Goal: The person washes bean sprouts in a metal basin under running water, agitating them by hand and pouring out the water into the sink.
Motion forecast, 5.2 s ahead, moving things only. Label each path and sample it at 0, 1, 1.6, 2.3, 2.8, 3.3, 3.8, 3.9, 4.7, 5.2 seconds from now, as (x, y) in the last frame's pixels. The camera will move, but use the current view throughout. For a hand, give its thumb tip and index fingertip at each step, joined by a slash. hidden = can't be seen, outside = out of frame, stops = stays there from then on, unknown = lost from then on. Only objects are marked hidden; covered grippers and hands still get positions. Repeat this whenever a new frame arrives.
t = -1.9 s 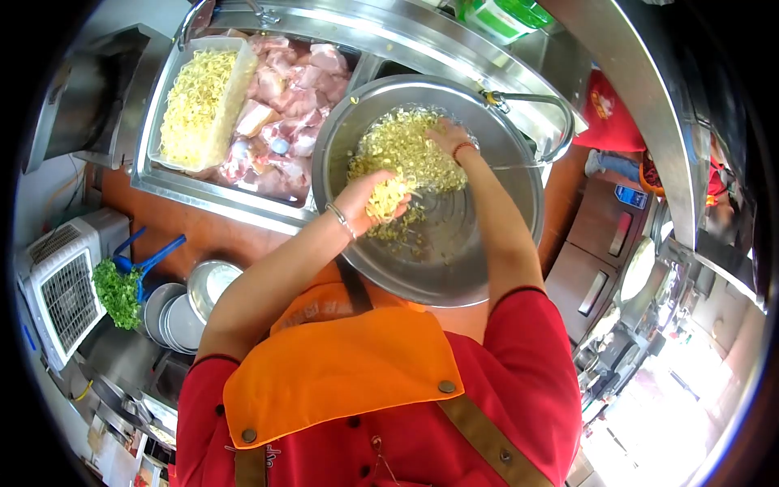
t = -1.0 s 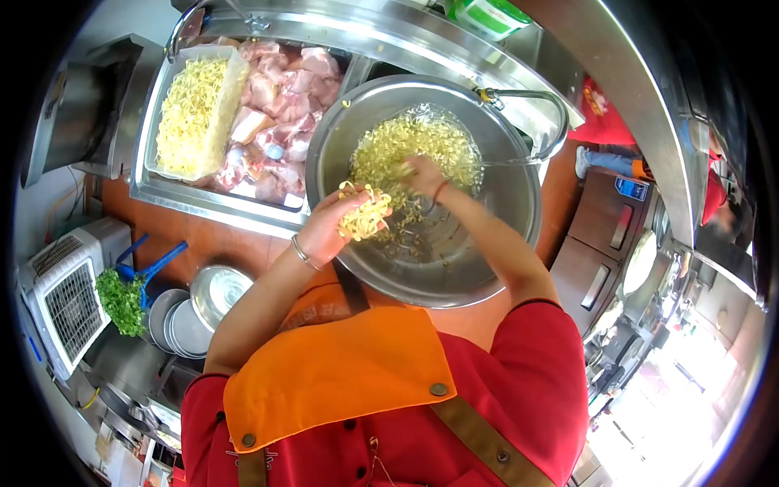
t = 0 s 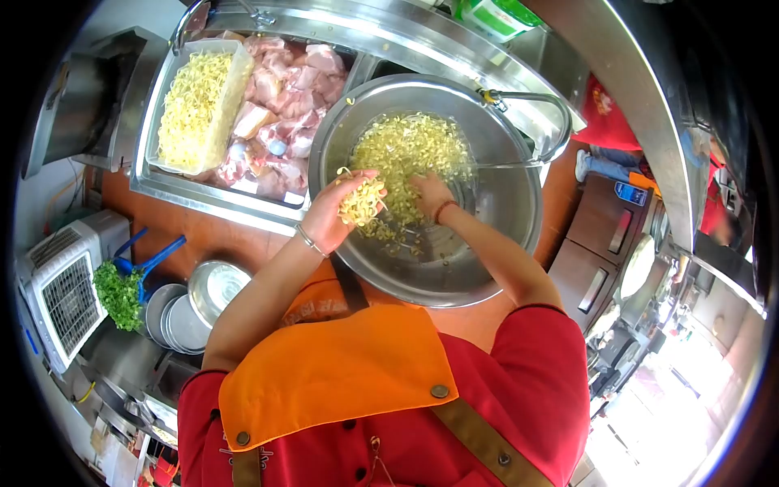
handful of bean sprouts: (362, 200) (371, 201) (363, 197) (371, 186) (176, 95) hidden hidden hidden hidden hidden
left hand: (358, 176)/(372, 173) (360, 167)/(383, 165) (350, 165)/(374, 162) (355, 152)/(388, 152) (158, 76)/(179, 73) (217, 58)/(201, 44) (239, 121)/(235, 93) (258, 138)/(257, 110) (316, 195)/(321, 169) (366, 200)/(374, 174)
right hand: (416, 199)/(413, 176) (388, 187)/(390, 164) (442, 168)/(438, 155) (408, 196)/(409, 158) (420, 195)/(423, 179) (394, 158)/(402, 121) (382, 198)/(372, 178) (389, 202)/(378, 183) (387, 178)/(387, 152) (402, 209)/(392, 193)

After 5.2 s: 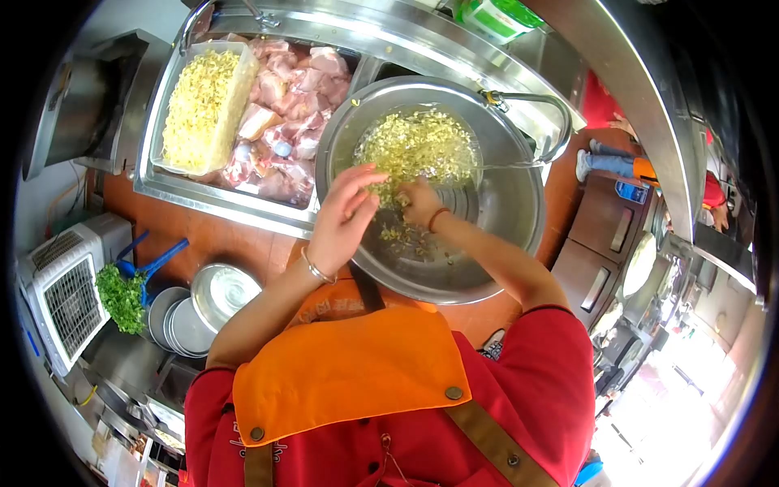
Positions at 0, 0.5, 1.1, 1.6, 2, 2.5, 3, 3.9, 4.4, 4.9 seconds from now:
handful of bean sprouts: hidden (393, 210) (385, 190) (396, 212) (374, 203) (377, 196) (384, 198) hidden hidden hidden
left hand: (375, 199)/(382, 173) (394, 178)/(407, 178) (358, 158)/(390, 159) (392, 184)/(411, 187) (359, 177)/(381, 172) (366, 167)/(384, 166) (373, 162)/(401, 168) (208, 105)/(196, 81) (221, 87)/(227, 60) (380, 228)/(375, 228)
right hand: (407, 209)/(397, 194) (435, 134)/(443, 116) (425, 190)/(421, 180) (419, 129)/(422, 112) (402, 176)/(396, 163) (434, 186)/(429, 169) (399, 155)/(403, 133) (396, 204)/(392, 198) (415, 142)/(423, 120) (407, 253)/(390, 244)

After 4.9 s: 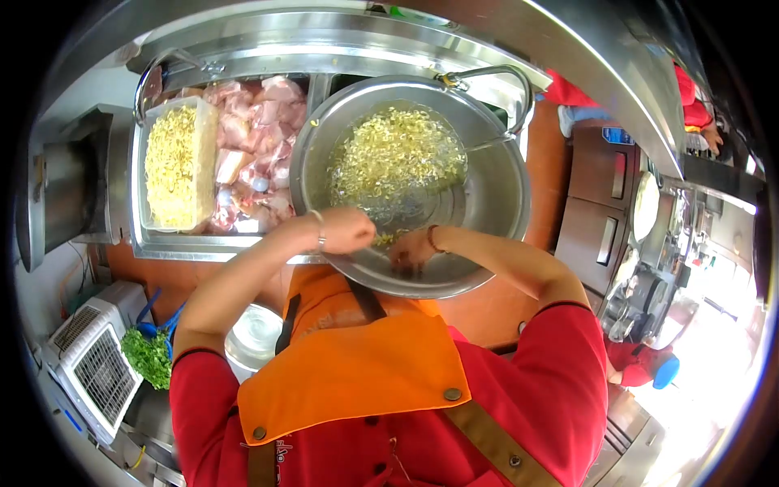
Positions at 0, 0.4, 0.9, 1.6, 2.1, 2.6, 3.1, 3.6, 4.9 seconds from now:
large metal basin: (410, 186) (410, 186) (410, 186) (406, 186) (404, 206) (400, 214) (423, 234) (438, 279) (453, 304)
loose wet bean sprouts: (397, 153) (397, 153) (397, 148) (437, 236) stops
curved metal faucet spout: (522, 75) (522, 75) (522, 75) (522, 75) (500, 76) stops
left hand: (365, 239)/(361, 240) (392, 267)/(389, 266) (424, 191)/(429, 182) (313, 210)/(290, 188) (323, 253)/(314, 232) (318, 252)/(310, 231) (327, 229)/(328, 211) (357, 220)/(366, 204) (412, 170)/(418, 178)
right hand: (401, 255)/(383, 250) (435, 234)/(428, 236) (462, 144)/(456, 137) (458, 80)/(460, 88) (463, 71)/(455, 73) (457, 120)/(468, 123) (506, 174)/(527, 185) (537, 275)/(559, 282) (528, 370)/(538, 352)

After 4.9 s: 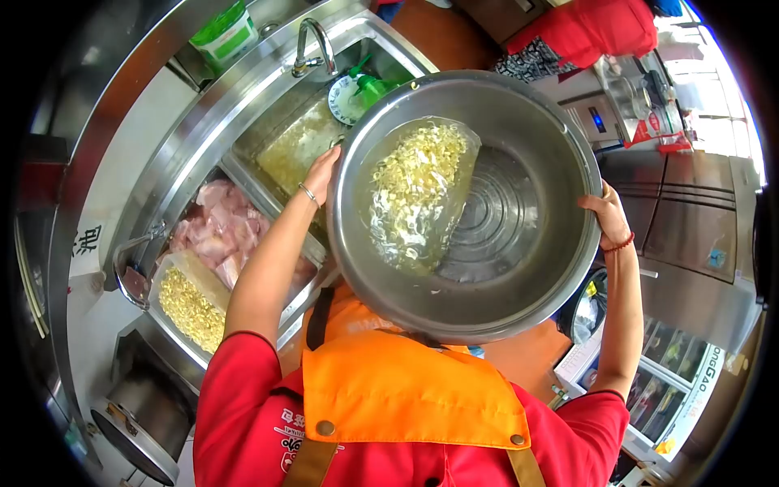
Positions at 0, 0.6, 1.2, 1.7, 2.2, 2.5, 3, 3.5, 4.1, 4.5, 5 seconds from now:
loose wet bean sprouts: (416, 178) (416, 178) (416, 178) (419, 163) (416, 158) (413, 163) (417, 181) (408, 181) (408, 181) (410, 179) (403, 171)
left hand: (338, 146)/(351, 146) (331, 143)/(343, 142) (332, 144)/(341, 143) (415, 161)/(406, 135) (434, 205)/(429, 178) (444, 234)/(447, 205) (423, 155)/(411, 133) (371, 153)/(376, 135) (338, 154)/(339, 142) (377, 183)/(374, 164) (417, 216)/(410, 186)
right hand: (582, 201)/(577, 177) (583, 207)/(578, 183) (583, 199)/(577, 174) (583, 194)/(576, 170) (583, 192)/(576, 169) (583, 192)/(576, 170) (584, 195)/(576, 173) (583, 194)/(576, 174) (583, 192)/(576, 172) (583, 188)/(574, 167) (583, 182)/(575, 165)

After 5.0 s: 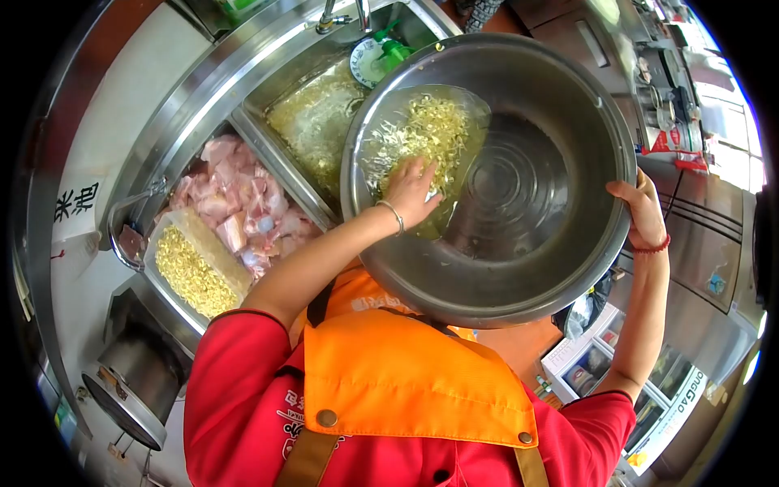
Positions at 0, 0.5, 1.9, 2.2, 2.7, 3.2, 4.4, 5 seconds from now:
left hand: (436, 191)/(432, 159) (432, 137)/(419, 113) (349, 131)/(350, 120) (348, 127)/(348, 117) (346, 123)/(349, 114) (344, 116)/(344, 112) (421, 159)/(422, 137) (420, 147)/(404, 121)

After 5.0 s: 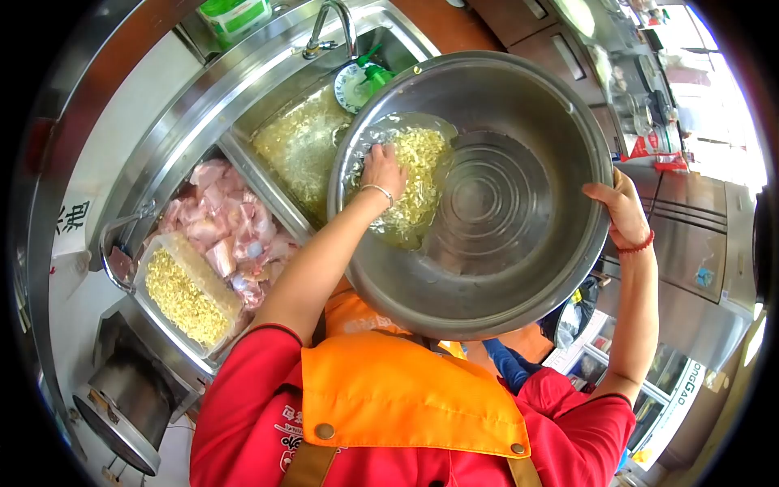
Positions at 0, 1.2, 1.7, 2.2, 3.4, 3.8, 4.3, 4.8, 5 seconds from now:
left hand: (404, 169)/(388, 145) (354, 166)/(359, 157) (397, 204)/(397, 183) (402, 181)/(395, 148) (328, 155)/(335, 141) (330, 153)/(342, 136) (334, 156)/(341, 139) (381, 183)/(387, 165) (404, 195)/(397, 165)

